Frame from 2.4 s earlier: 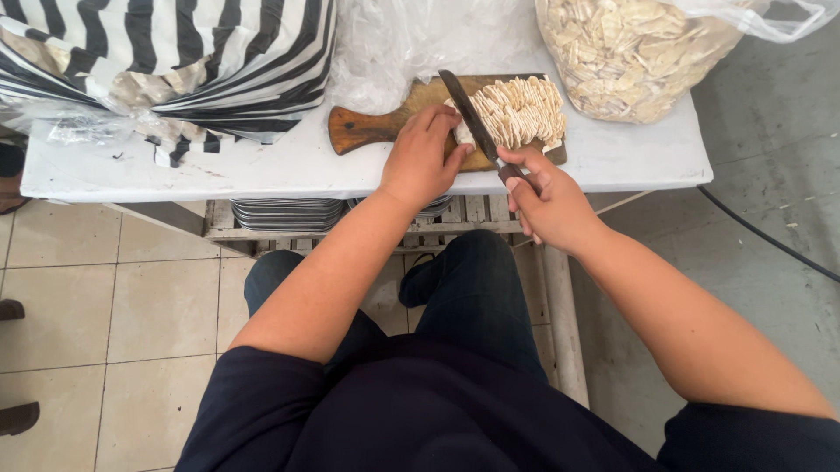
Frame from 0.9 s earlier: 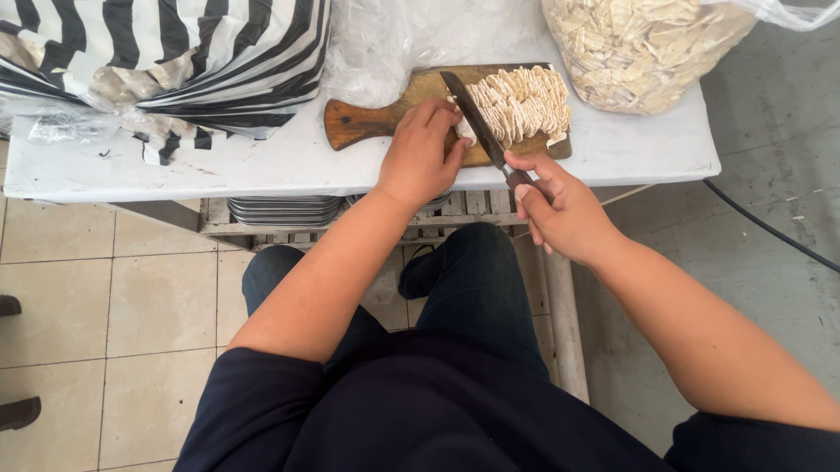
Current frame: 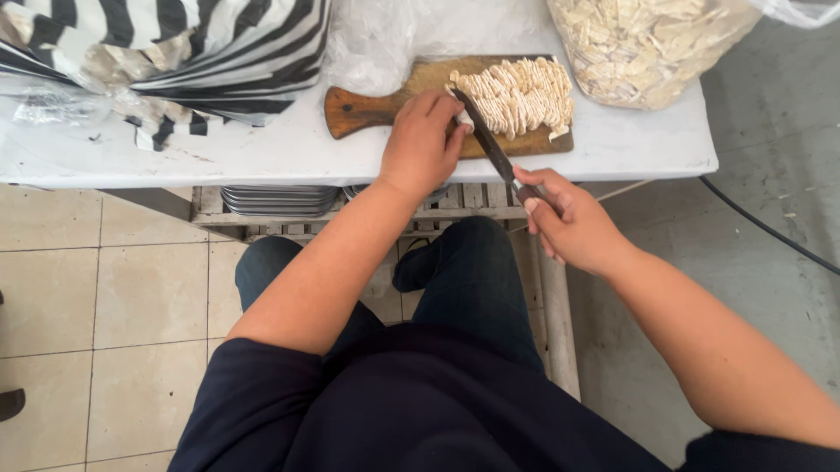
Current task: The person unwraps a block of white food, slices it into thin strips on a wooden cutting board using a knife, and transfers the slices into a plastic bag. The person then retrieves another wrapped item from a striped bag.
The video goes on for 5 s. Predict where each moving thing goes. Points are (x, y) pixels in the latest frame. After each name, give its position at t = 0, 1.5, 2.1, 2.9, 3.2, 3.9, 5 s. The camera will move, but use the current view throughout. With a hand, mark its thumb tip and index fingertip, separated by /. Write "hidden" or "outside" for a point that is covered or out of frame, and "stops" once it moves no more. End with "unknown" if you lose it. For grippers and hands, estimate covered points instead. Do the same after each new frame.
knife with wooden handle: (505, 170) (535, 199) (505, 170) (521, 187) (505, 174) (539, 207) (520, 194)
left hand: (462, 129)/(457, 109) (462, 124)/(454, 118) (459, 126)/(455, 122) (459, 123)/(455, 125) (457, 124)/(454, 125) (446, 102)/(462, 85) (439, 101)/(448, 105)
right hand: (529, 206)/(513, 175) (565, 232)/(545, 201) (528, 202)/(512, 170) (547, 222)/(528, 191) (528, 207)/(512, 177) (570, 245)/(553, 211) (548, 222)/(530, 192)

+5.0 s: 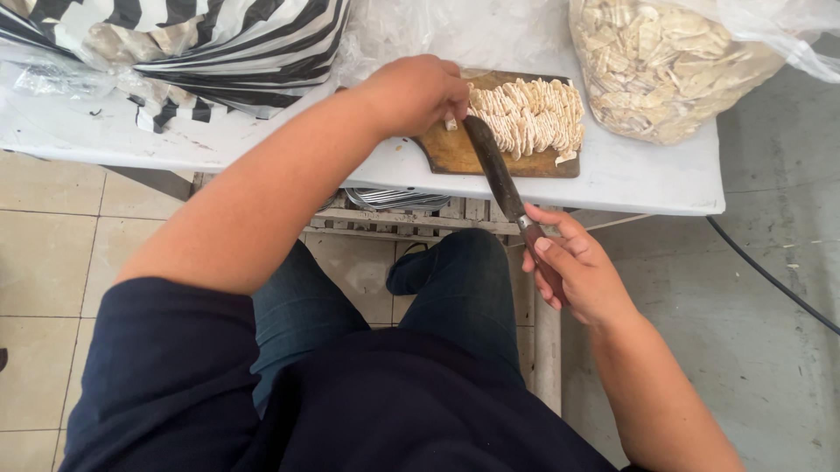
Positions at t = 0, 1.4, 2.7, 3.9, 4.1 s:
knife with wooden handle: (516, 210) (506, 206) (522, 208) (492, 197) (488, 188)
left hand: (445, 109)/(454, 114) (441, 126)/(438, 121) (442, 122)/(437, 121) (440, 123)/(436, 129) (440, 124)/(437, 128)
right hand: (541, 241)/(526, 209) (535, 237)/(517, 205) (547, 243)/(529, 209) (512, 235)/(499, 199) (506, 224)/(493, 190)

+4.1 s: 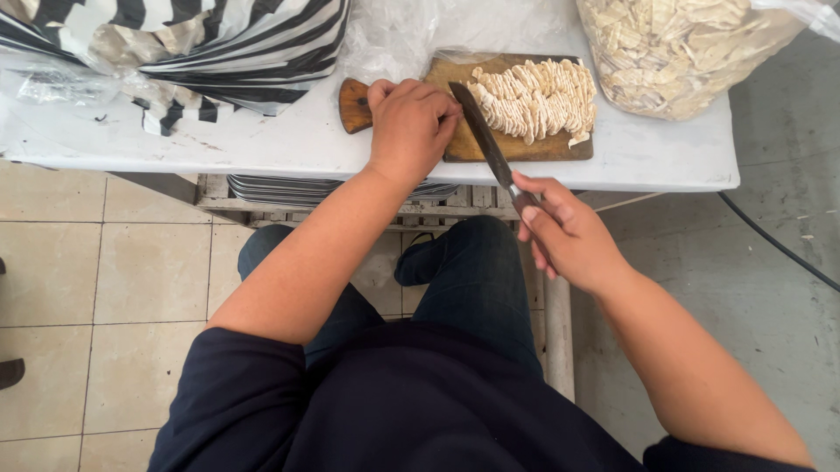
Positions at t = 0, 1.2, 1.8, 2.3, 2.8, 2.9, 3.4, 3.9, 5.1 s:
knife with wooden handle: (507, 177) (539, 225) (567, 222) (752, 169) outside outside outside outside outside
wooden cutting board: (486, 108) (478, 111) (484, 107) (529, 75) outside outside outside outside outside
pile of thin white food slices: (537, 100) (537, 100) (537, 100) (588, 58) outside outside outside hidden outside
left hand: (454, 113)/(452, 118) (399, 137)/(395, 89) (412, 131)/(391, 92) (444, 122)/(414, 64) outside outside outside outside outside
right hand: (527, 213)/(512, 178) (564, 263)/(551, 226) (589, 265)/(580, 226) (770, 233)/(776, 177) outside outside outside outside outside

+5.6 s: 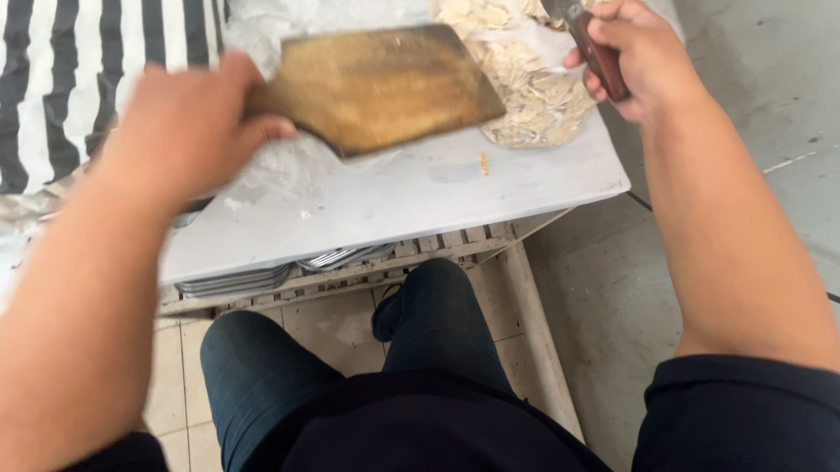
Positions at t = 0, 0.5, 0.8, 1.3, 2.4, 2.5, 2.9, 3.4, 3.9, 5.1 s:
knife with wooden handle: (574, 16) (492, 150) (522, 155) (591, 210) outside outside outside outside outside outside
wooden cutting board: (361, 92) (325, 171) outside stops
clear plastic bag of slices: (525, 76) (525, 76) (525, 76) (525, 76) outside (582, 2) outside outside outside outside
left hand: (288, 133)/(241, 91) (298, 204)/(267, 171) (398, 167)/(408, 154) (490, 162)/(495, 157) (525, 0)/outside (524, 22)/(531, 7) outside outside outside outside
right hand: (596, 23)/(592, 17) (501, 199)/(514, 165) (521, 215)/(537, 179) (581, 262)/(593, 234) outside outside outside (672, 22)/(699, 7) (681, 49)/(701, 22) (686, 47)/(711, 20)

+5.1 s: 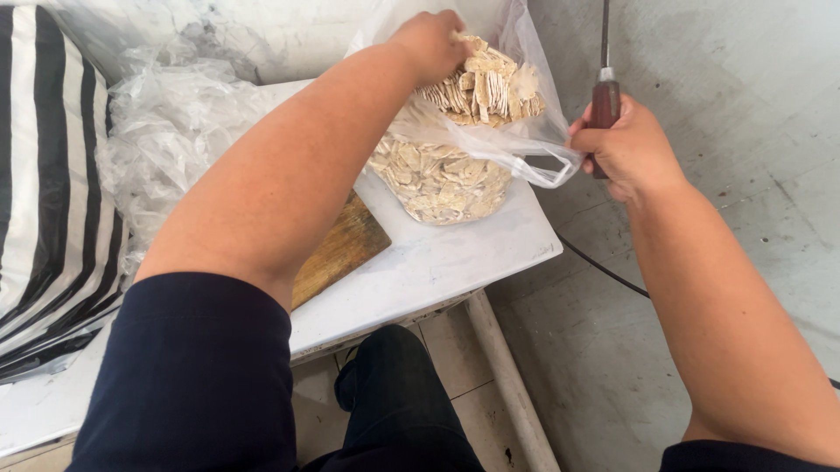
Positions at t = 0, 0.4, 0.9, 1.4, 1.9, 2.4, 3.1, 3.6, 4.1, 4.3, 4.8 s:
knife with wooden handle: (605, 66) (610, 69) (606, 66) (608, 66) (607, 69) (624, 63) (623, 65) (626, 64) (651, 51) (657, 45) (635, 40)
pile of thin white food slices: (486, 84) (485, 71) (488, 71) (481, 63) (503, 79) (519, 86) (514, 96) (517, 94) hidden hidden hidden
left hand: (472, 56)/(457, 22) (425, 98)/(441, 29) (441, 80)/(438, 51) (421, 43)/(402, 27) (476, 79)/(461, 61) (488, 121)/(499, 106) (499, 89)/(505, 74) (507, 74)/(509, 47) (526, 115)/(540, 100) (536, 99)/(521, 87) (377, 108)/(379, 66)
right hand: (572, 142)/(589, 117) (577, 143)/(592, 119) (572, 141)/(587, 118) (574, 140)/(587, 118) (574, 144)/(587, 120) (583, 137)/(601, 112) (584, 138)/(602, 113) (586, 136)/(606, 111) (601, 122)/(623, 93) (604, 107)/(629, 79) (588, 69)/(605, 71)

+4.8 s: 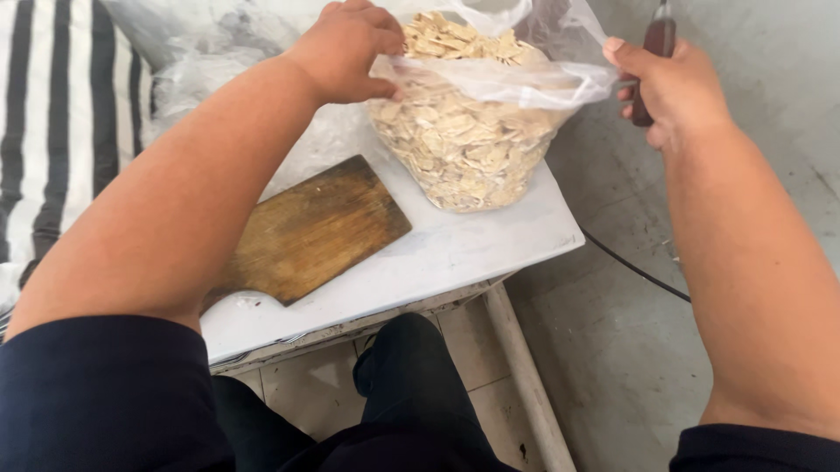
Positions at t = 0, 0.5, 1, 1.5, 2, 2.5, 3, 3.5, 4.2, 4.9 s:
knife with wooden handle: (661, 21) (653, 9) (658, 41) (487, 196) (420, 220) (373, 222) (376, 203) (361, 193) (297, 259) (297, 259)
clear plastic bag of slices: (472, 105) (476, 93) (473, 101) (520, 98) stops
left hand: (401, 91)/(404, 49) (424, 25)/(422, 16) (466, 16)/(435, 31) (445, 53)/(420, 18) outside outside outside outside outside outside
right hand: (612, 51)/(630, 54) (604, 43)/(616, 34) (595, 98)/(623, 81) (444, 260)/(462, 244) (404, 280)/(413, 260) (376, 278)/(385, 258) (377, 261)/(386, 243) (381, 235)/(387, 196) outside/(10, 384) outside/(19, 407)

